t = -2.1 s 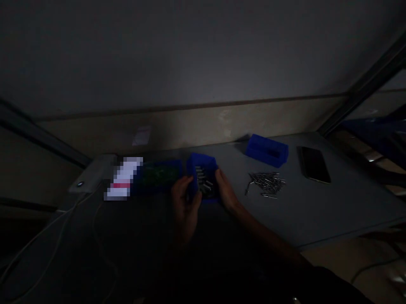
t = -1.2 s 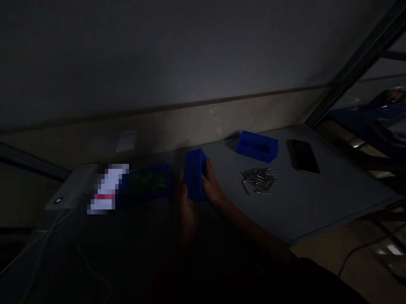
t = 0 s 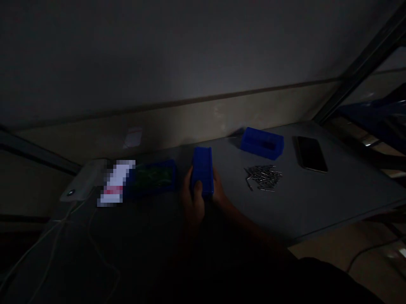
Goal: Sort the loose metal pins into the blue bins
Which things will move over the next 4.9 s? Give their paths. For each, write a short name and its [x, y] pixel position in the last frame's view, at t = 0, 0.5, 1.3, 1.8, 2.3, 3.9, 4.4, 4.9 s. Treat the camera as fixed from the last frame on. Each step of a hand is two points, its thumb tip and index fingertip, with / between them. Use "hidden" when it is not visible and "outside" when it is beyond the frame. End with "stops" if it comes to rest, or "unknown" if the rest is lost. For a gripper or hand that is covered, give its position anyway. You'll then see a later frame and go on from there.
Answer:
blue plastic bin: [202, 171] [202, 173] [199, 172] [199, 172] [200, 171] hidden [211, 135] [207, 144]
pile of dark metal pins: hidden hidden hidden hidden hidden [207, 193] [212, 193] [211, 184]
right hand: [203, 172]/[203, 162] [199, 177]/[198, 168] [200, 180]/[201, 169] [202, 178]/[204, 168] [203, 173]/[204, 167] [202, 167]/[205, 153] [231, 141]/[229, 143] [227, 137]/[228, 144]

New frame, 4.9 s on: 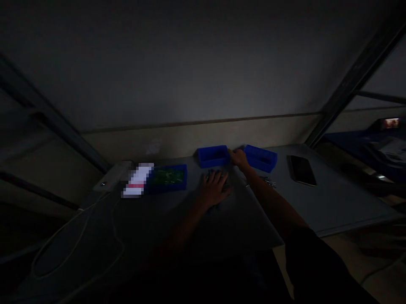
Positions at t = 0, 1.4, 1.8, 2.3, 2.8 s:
blue plastic bin: [213, 156] [212, 159] [218, 164] stops
blue plastic bin: [166, 178] [166, 178] [166, 178] [166, 178] [181, 177]
blue plastic bin: [261, 158] [244, 153] [253, 160] stops
pile of dark metal pins: [214, 187] [218, 190] [221, 195] [217, 198] [217, 198]
pile of green plastic packets: [167, 177] [167, 177] [167, 177] [167, 177] [182, 175]
left hand: [232, 188]/[228, 174] [235, 194]/[232, 181] [235, 197]/[235, 189] [177, 185]/[165, 170] [172, 187]/[167, 167]
right hand: [230, 150]/[231, 156] [223, 165]/[223, 159] [228, 171]/[228, 164] [228, 172]/[228, 165] [232, 171]/[231, 165]

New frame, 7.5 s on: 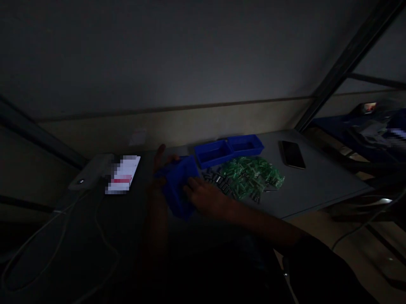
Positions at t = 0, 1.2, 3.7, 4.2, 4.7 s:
blue plastic bin: [180, 186] [168, 171] [168, 161] stops
left hand: [166, 173]/[167, 155] [177, 184]/[160, 172] unknown
right hand: [191, 197]/[184, 193] [245, 231]/[243, 203] unknown

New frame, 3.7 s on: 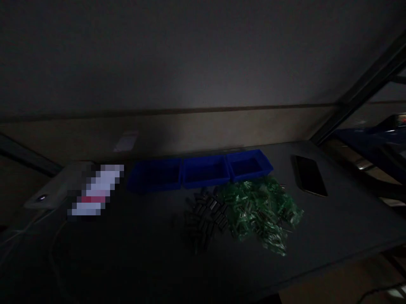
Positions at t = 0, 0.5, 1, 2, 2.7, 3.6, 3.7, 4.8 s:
pile of dark metal pins: [204, 217] [204, 217] [204, 217] [195, 255] outside stops
pile of green plastic packets: [259, 210] [259, 210] [259, 210] [230, 235] [228, 249] [221, 255] stops
small green plastic packet: hidden hidden hidden hidden [216, 197] [193, 195] [194, 191] [198, 192]

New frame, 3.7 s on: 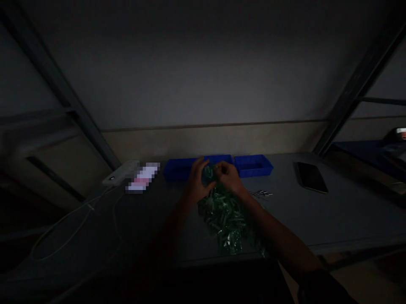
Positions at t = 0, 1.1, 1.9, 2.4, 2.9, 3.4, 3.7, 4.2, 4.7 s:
pile of green plastic packets: [228, 220] [228, 220] [228, 220] [228, 220] [228, 220] [228, 220] [228, 220] [229, 206] [227, 217]
small green plastic packet: [209, 173] [212, 175] [174, 161] hidden hidden hidden hidden hidden hidden
small green plastic packet: hidden hidden hidden hidden [218, 178] [212, 174] [219, 167] [234, 160] [234, 159]
left hand: [215, 179]/[209, 161] [207, 170]/[205, 162] [177, 162]/[167, 157] [205, 179]/[207, 176] [214, 179]/[214, 178] [208, 174]/[208, 173] [214, 177]/[212, 171] [267, 256]/[265, 250] [230, 180]/[229, 180]
right hand: [214, 166]/[213, 169] [217, 172]/[212, 172] [218, 173]/[217, 164] [218, 178]/[219, 174] [221, 173]/[218, 174] [213, 176]/[213, 174] [222, 168]/[221, 167] [234, 161]/[234, 161] [237, 159]/[236, 157]

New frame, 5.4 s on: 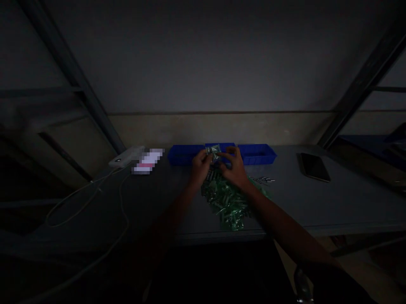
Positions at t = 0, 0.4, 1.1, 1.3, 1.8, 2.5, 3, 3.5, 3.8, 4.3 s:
small green plastic packet: [214, 154] [219, 155] [216, 158] [216, 155] [219, 157] [184, 140] hidden hidden hidden hidden
left hand: [212, 154]/[214, 152] [211, 159]/[218, 157] [212, 154]/[213, 153] [210, 152]/[210, 152] [214, 152]/[213, 158] [184, 145]/[181, 143] [191, 151]/[189, 151] [222, 170]/[225, 167] [213, 174]/[220, 171] [215, 160]/[215, 162]
right hand: [220, 162]/[217, 155] [226, 153]/[224, 158] [223, 158]/[220, 159] [223, 155]/[222, 158] [225, 156]/[223, 159] [223, 160]/[220, 158] [220, 166]/[220, 164] [225, 167]/[220, 166] [223, 170]/[221, 165] [225, 160]/[221, 162]

